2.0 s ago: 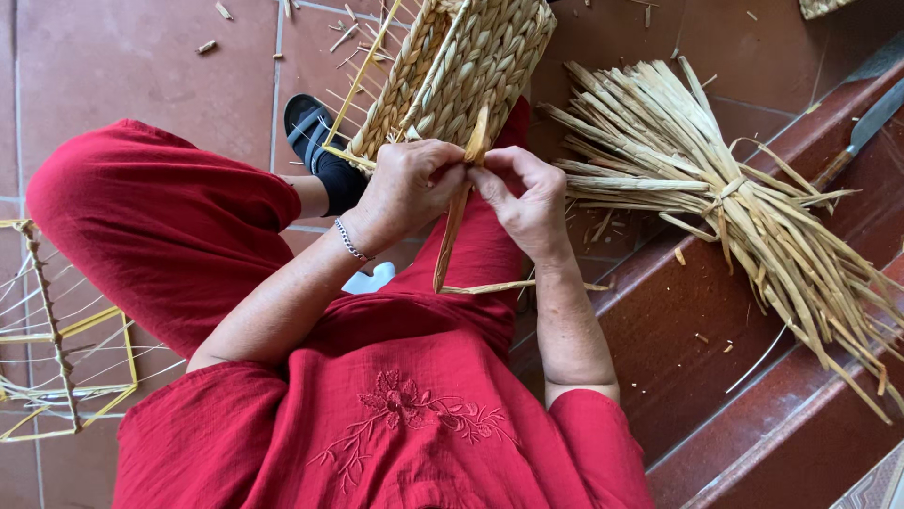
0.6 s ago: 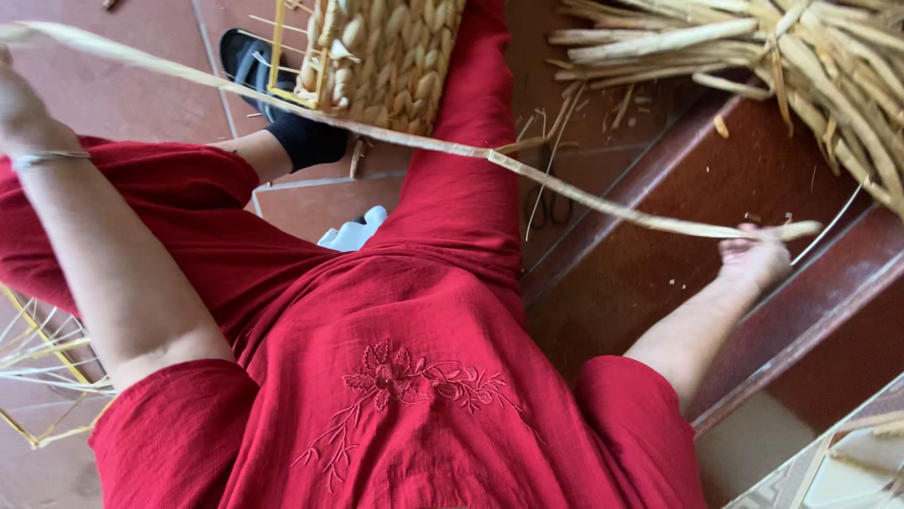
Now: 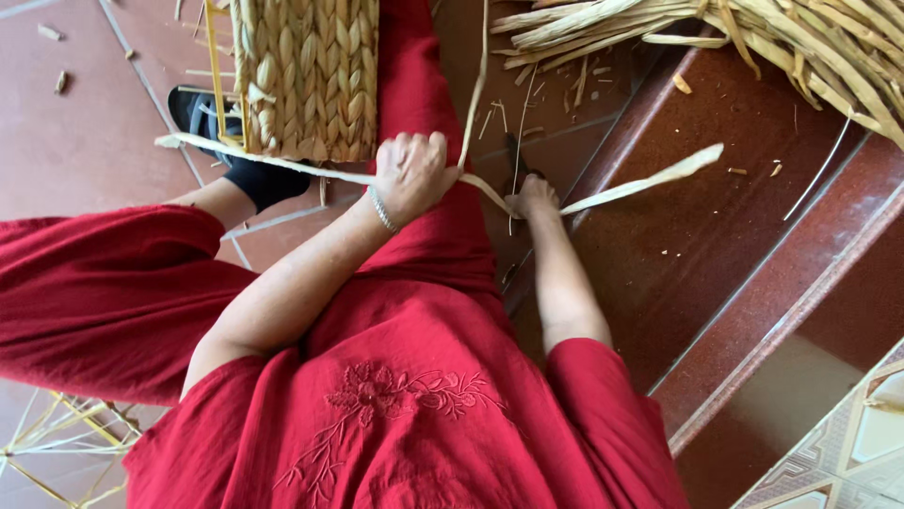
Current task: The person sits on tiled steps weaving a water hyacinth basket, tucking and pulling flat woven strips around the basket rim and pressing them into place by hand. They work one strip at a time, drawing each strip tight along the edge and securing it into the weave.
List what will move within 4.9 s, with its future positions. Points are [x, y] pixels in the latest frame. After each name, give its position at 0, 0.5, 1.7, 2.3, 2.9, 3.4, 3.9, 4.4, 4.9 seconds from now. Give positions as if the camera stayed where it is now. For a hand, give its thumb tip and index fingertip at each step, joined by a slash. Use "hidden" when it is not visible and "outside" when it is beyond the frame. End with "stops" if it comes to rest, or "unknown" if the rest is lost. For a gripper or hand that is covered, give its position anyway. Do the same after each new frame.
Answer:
long flat water hyacinth strip: [487, 191] [486, 203] [449, 217] [462, 217] [473, 226] [487, 226] [464, 220] [495, 215] [479, 108]
pale water hyacinth strip: [268, 158] [283, 144] stops
dark metal scissors: [518, 173] [514, 172] [516, 165] [524, 175] [527, 198] [625, 238] [623, 251] [640, 252] [640, 252]
thin white cord piece: [520, 141] [520, 141] [505, 47] [524, 95] [517, 104] [683, 143] [708, 221] [684, 219] [684, 219]
left hand: [459, 167]/[434, 157] [462, 160]/[449, 161] [434, 115]/[436, 122] [474, 127]/[481, 121] [511, 155]/[500, 130] [554, 182]/[552, 163] [479, 138]/[494, 114] [502, 126]/[502, 112] [409, 178]/[392, 145]
right hand: [500, 198]/[523, 178] [502, 193]/[531, 167] [528, 189]/[501, 145] [501, 178]/[519, 150] [516, 217]/[508, 181] [612, 242]/[592, 223] [603, 241]/[651, 226] [493, 188]/[503, 164] [547, 98]/[552, 91]

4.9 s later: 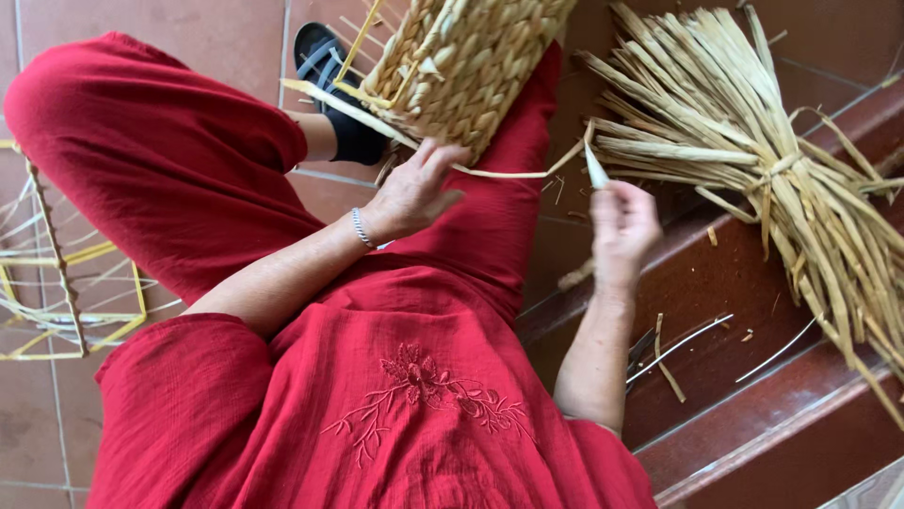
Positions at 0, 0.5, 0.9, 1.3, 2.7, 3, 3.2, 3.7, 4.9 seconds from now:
long flat water hyacinth strip: [544, 174] [610, 241] [536, 119] [513, 123] [517, 160] [526, 158] [523, 147] [453, 92] [468, 139]
woven water hyacinth basket: [466, 64] [466, 64] [481, 36] [479, 47] [480, 25] [489, 22] [487, 14] [491, 20] [487, 33]
left hand: [463, 199]/[467, 165] [427, 223]/[438, 219] [448, 136]/[431, 76] [443, 89]/[436, 78] [450, 80]/[453, 70] [448, 82]/[451, 67] [451, 80]/[455, 66] [450, 63]/[455, 73] [448, 96]/[434, 98]
right hand: [603, 195]/[608, 191] [671, 158]/[670, 157] [539, 120]/[541, 116] [514, 123]/[514, 119] [442, 70]/[461, 83] [444, 77]/[464, 88] [446, 78]/[466, 86] [446, 77]/[457, 85] [472, 165]/[497, 180]

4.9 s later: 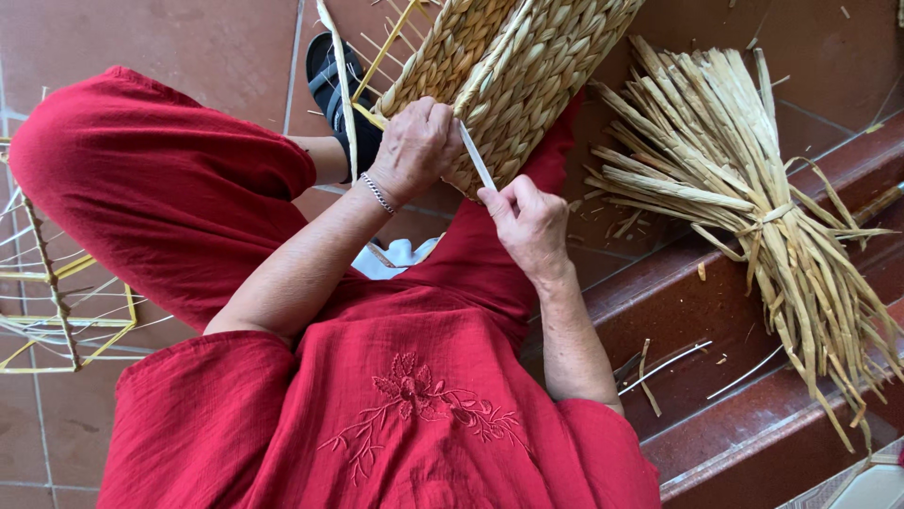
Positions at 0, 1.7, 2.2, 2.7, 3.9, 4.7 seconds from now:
long flat water hyacinth strip: [480, 163] [386, 71] [382, 70] [392, 72] [404, 69] [415, 70]
right hand: [483, 189]/[506, 205] [469, 116]/[468, 100] [462, 107]/[476, 109] stops

